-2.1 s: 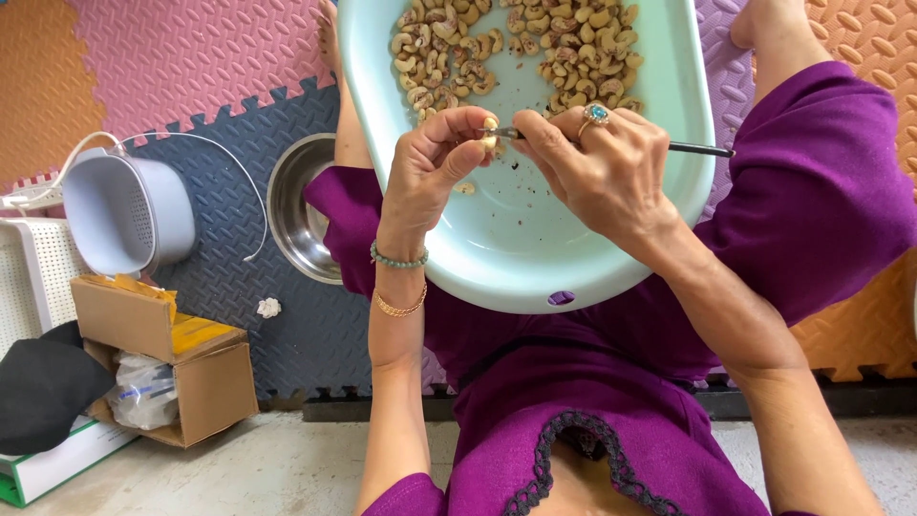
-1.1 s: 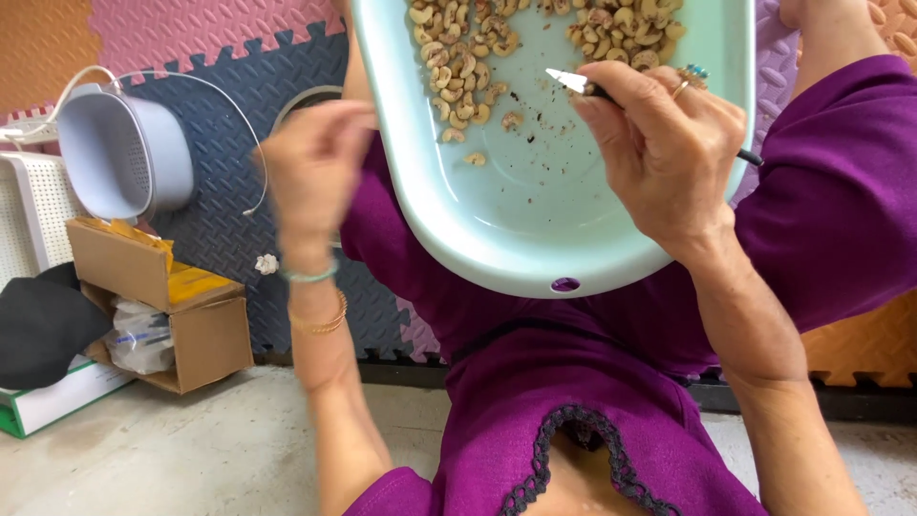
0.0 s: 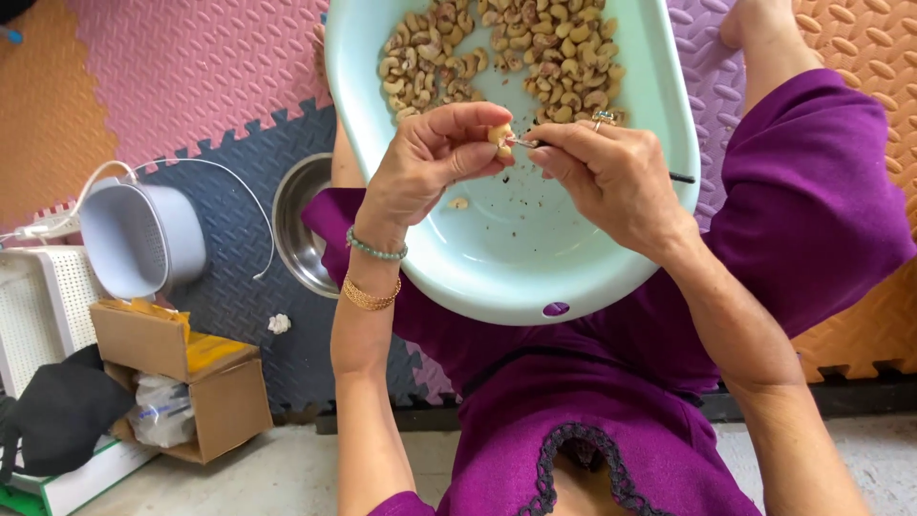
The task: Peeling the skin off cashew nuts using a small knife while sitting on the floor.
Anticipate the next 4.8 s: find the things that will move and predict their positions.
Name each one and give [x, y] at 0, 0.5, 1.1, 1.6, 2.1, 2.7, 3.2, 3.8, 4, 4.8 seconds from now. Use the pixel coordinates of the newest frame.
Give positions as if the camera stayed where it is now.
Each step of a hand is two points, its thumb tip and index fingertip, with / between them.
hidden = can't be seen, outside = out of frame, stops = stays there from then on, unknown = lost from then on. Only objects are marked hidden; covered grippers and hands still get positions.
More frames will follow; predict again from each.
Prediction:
small black-handled knife: [536, 143] [531, 157] [529, 164] [527, 161] [529, 155] [526, 152] [545, 161] [517, 167] [519, 170] [542, 144]
cashew nut: [500, 139] [490, 146] [493, 157] [493, 153] [492, 145] [490, 141] [477, 143] [484, 157] [487, 160] [482, 148]
left hand: [491, 147]/[500, 112] [489, 175]/[489, 123] [491, 185]/[495, 135] [494, 183]/[493, 132] [493, 177]/[492, 123] [495, 173]/[490, 121] [481, 169]/[481, 121] [483, 182]/[485, 139] [486, 185]/[488, 143] [490, 173]/[484, 128]
right hand: [542, 146]/[531, 138] [536, 166]/[529, 151] [536, 173]/[530, 157] [527, 167]/[528, 150] [530, 156]/[529, 143] [525, 151]/[529, 139] [547, 167]/[532, 153] [523, 170]/[512, 166] [523, 170]/[514, 166] [546, 147]/[534, 133]

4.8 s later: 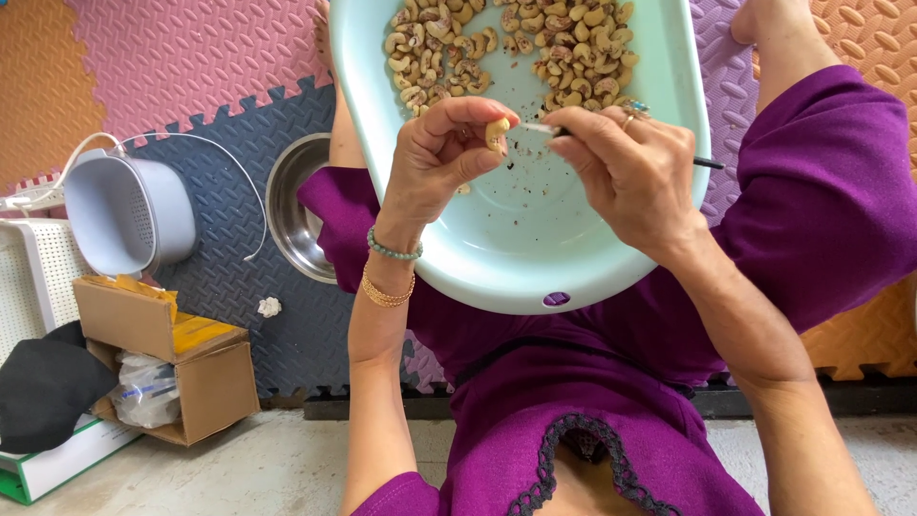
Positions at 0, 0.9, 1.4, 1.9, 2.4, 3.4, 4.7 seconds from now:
small black-handled knife: [557, 132] [540, 150] [548, 134] [540, 126] [570, 118] [580, 113] [537, 148]
cashew nut: [496, 133] [508, 138] [496, 127] [504, 122] [512, 115] [522, 126] [501, 137]
left hand: [502, 160]/[499, 113] [511, 171]/[510, 124] [499, 159]/[492, 110] [506, 151]/[502, 102] [501, 126]/[502, 95] [527, 155]/[518, 105] [508, 168]/[502, 123]
right hand: [562, 136]/[550, 120] [539, 154]/[541, 139] [543, 132]/[548, 116] [538, 134]/[531, 114] [537, 127]/[545, 95] [551, 109]/[552, 94] [541, 151]/[536, 136]

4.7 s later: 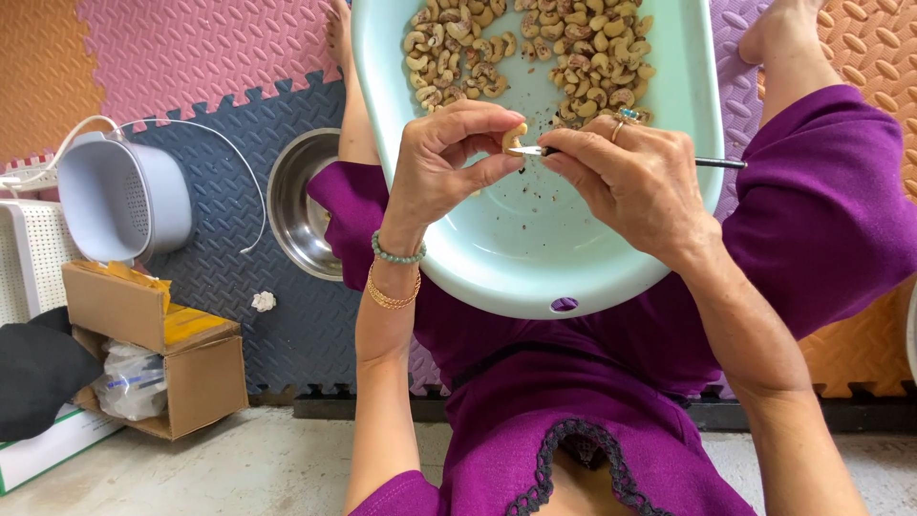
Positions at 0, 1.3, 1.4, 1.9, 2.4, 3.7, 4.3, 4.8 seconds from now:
small black-handled knife: [547, 151] [548, 148] [547, 147] [576, 142] [566, 146] [547, 160] [539, 160] [536, 156]
left hand: [518, 169]/[514, 124] [518, 163]/[515, 119] [518, 163]/[515, 119] [513, 164]/[512, 110] [512, 137]/[511, 116] [509, 173]/[506, 122] stops
right hand: [552, 154]/[547, 139] [555, 148]/[545, 140] [553, 150]/[546, 137] [547, 155]/[564, 128] [536, 148]/[544, 124] [547, 172]/[541, 154] [539, 172]/[533, 154] [533, 157]/[535, 138]

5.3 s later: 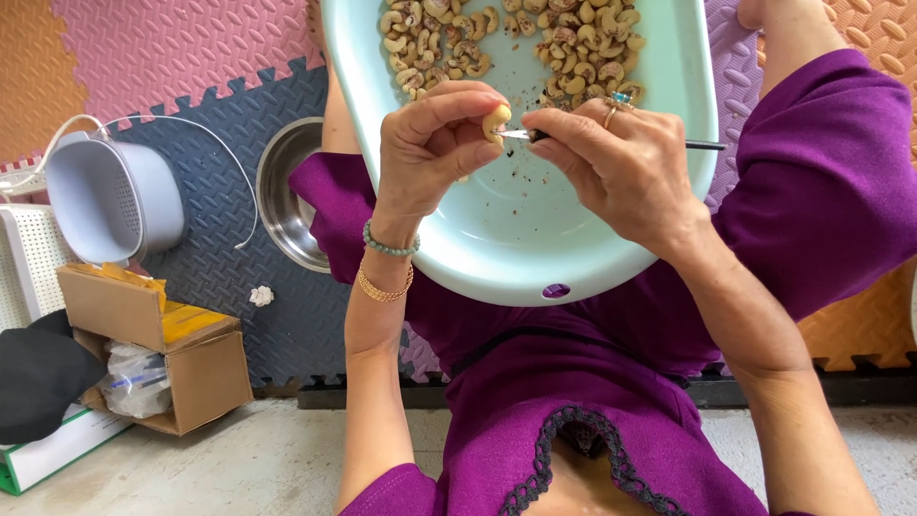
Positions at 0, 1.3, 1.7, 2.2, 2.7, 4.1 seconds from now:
small black-handled knife: [534, 135] [532, 130] [533, 132] [529, 135] [552, 125] [534, 136]
left hand: [498, 159]/[488, 105] [501, 150]/[494, 97] [498, 144]/[495, 87] [498, 148]/[502, 95] [492, 145]/[500, 92] [513, 155]/[512, 107]
right hand: [535, 137]/[531, 119] [530, 142]/[525, 118] [534, 146]/[526, 123] [533, 136]/[526, 118] [551, 124]/[553, 99] [537, 141]/[530, 122]

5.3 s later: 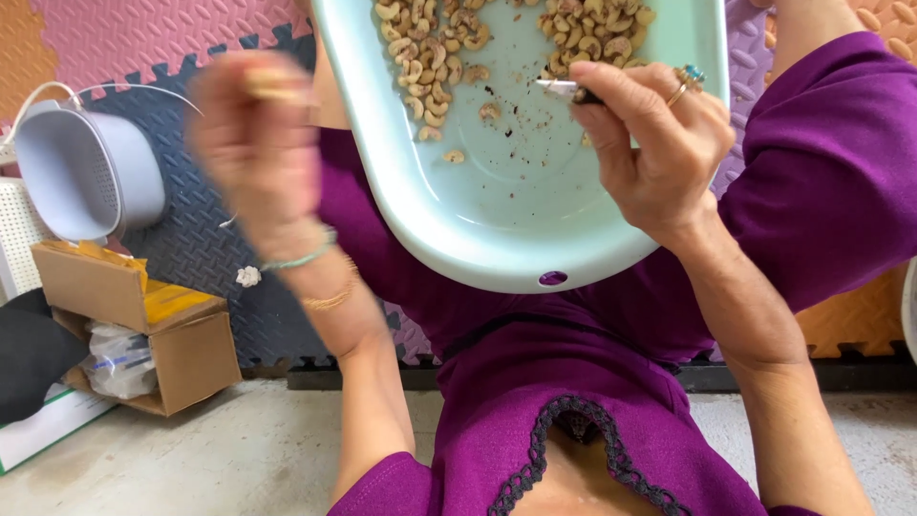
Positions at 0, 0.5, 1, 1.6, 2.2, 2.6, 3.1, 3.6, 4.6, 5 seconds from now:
small black-handled knife: [582, 93] [580, 84] [581, 81] [579, 79] [577, 92] [550, 99] [552, 105] [548, 106] [546, 93] [554, 92]
cashew nut: hidden hidden hidden [494, 97] [539, 97] [516, 85] [518, 91] [517, 91] [515, 88] [516, 79]
left hand: [291, 102]/[243, 62] [257, 143]/[237, 121] [427, 113]/[435, 106] [491, 112]/[498, 59] [521, 113]/[535, 72] [498, 113]/[512, 54] [511, 124]/[514, 62] [510, 123]/[516, 62] [510, 122]/[514, 58] [514, 116]/[514, 52]
right hand: [573, 95]/[582, 68] [568, 88]/[574, 63] [571, 86]/[580, 61] [571, 92]/[575, 60] [548, 108]/[551, 64] [550, 112]/[540, 84] [550, 116]/[541, 90] [550, 115]/[543, 90] [546, 93]/[546, 71] [553, 97]/[550, 73]

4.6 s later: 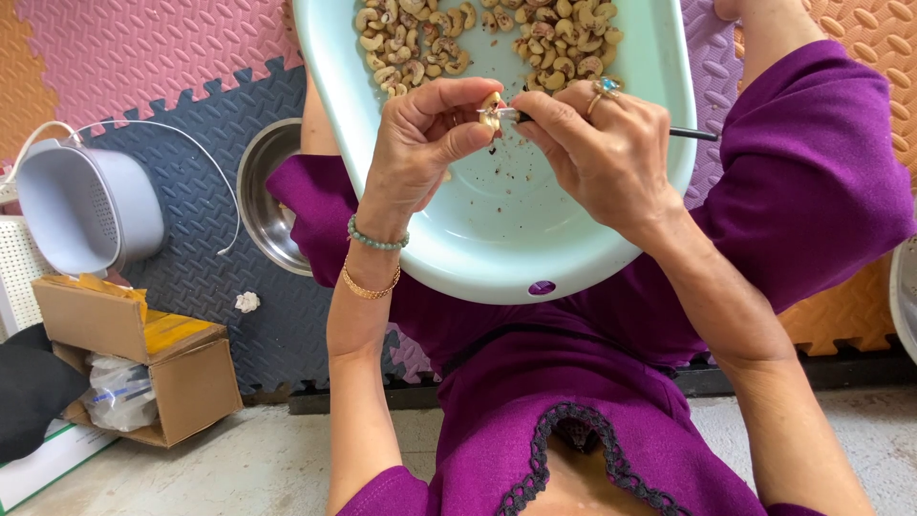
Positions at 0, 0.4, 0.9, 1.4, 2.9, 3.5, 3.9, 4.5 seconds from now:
small black-handled knife: [520, 115] [528, 114] [520, 112] [519, 118] [539, 101] [541, 101] [538, 102] [536, 108]
left hand: [488, 143]/[487, 84] [491, 138]/[487, 79] [491, 138]/[485, 85] [464, 126]/[473, 81] [283, 200]/[259, 180] [398, 125]/[395, 129] [423, 127]/[416, 114] [496, 143]/[502, 77]
right hand: [521, 115]/[519, 95] [527, 118]/[522, 97] [522, 109]/[524, 90] [520, 123]/[515, 102] [529, 107]/[533, 83] [532, 110]/[536, 85] [532, 110]/[533, 84] [538, 121]/[527, 98]

